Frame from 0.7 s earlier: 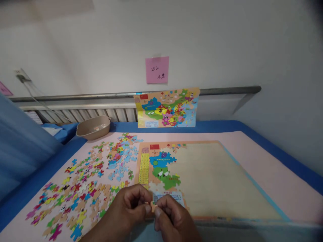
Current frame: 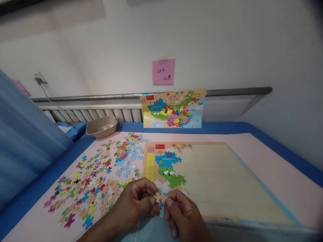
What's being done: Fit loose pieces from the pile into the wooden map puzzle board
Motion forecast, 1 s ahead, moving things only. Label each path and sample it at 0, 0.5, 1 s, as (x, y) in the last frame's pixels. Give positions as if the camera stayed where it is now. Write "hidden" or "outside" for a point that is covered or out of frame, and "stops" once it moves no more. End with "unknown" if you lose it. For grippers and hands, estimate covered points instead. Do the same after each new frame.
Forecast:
small peach-colored jigsaw piece: (160, 198) (161, 200) (163, 204)

